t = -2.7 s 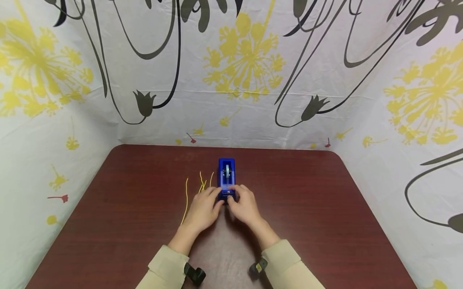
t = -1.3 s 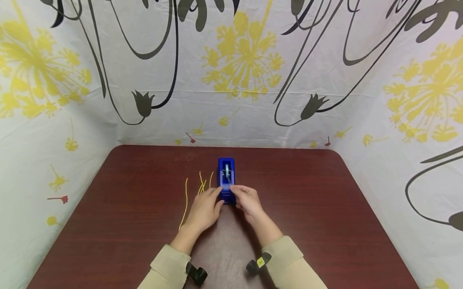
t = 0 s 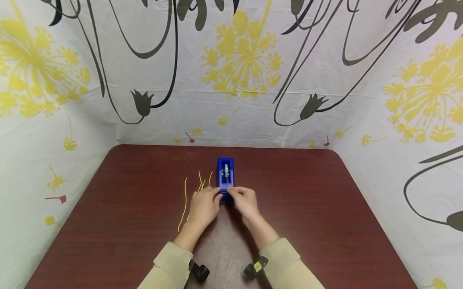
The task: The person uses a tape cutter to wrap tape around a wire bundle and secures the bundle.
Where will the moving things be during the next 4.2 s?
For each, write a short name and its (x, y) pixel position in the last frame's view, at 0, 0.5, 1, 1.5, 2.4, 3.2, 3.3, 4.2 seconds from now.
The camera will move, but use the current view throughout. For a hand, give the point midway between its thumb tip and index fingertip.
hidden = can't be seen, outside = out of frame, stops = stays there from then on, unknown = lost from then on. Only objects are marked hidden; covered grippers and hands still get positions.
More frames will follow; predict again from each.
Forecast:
right hand: (232, 190) (231, 193) (230, 197) (230, 198) (229, 200) (229, 202) stops

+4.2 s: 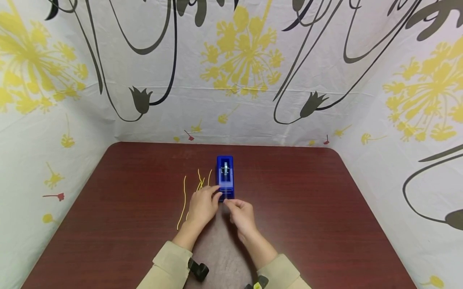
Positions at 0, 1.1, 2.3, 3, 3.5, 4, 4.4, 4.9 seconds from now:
right hand: (228, 202) (228, 205) (229, 207) (229, 207) (229, 208) (229, 209) stops

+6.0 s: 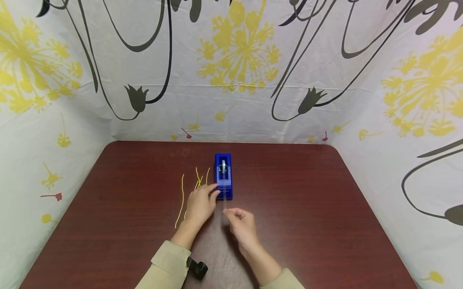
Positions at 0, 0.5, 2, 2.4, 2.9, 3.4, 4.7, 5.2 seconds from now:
left hand: (222, 187) (222, 187) (223, 187) (222, 187) (223, 187) (223, 187) (218, 186) (204, 187)
right hand: (227, 213) (227, 214) (227, 219) (228, 220) stops

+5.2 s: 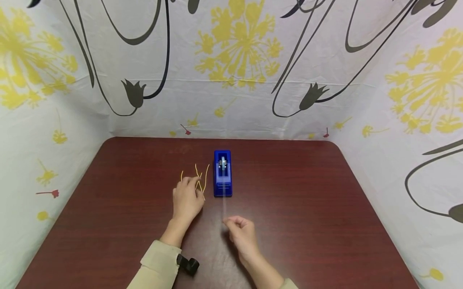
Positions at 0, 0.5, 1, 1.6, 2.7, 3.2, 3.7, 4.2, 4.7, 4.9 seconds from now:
bundle of yellow wires: (199, 184) (199, 184) (195, 190) (193, 191) (188, 196) (187, 196) (187, 196) (188, 195) (183, 193) (182, 193)
left hand: (203, 184) (194, 186) (202, 189) (198, 189) (194, 195) (192, 197) (189, 202) (186, 201) stops

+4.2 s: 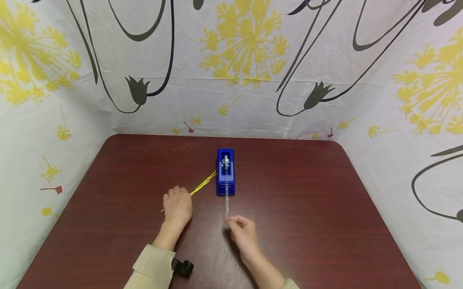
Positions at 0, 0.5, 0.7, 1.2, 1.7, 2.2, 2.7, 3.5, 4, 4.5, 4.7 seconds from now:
bundle of yellow wires: (191, 194) (187, 193) (186, 192) (188, 186) (185, 181) (183, 178) (188, 186) (189, 191) (190, 190) (187, 189) (186, 188)
left hand: (189, 200) (187, 199) (188, 199) (192, 188) (189, 181) (187, 179) (191, 187) (192, 193) (189, 196) (190, 193) (189, 192)

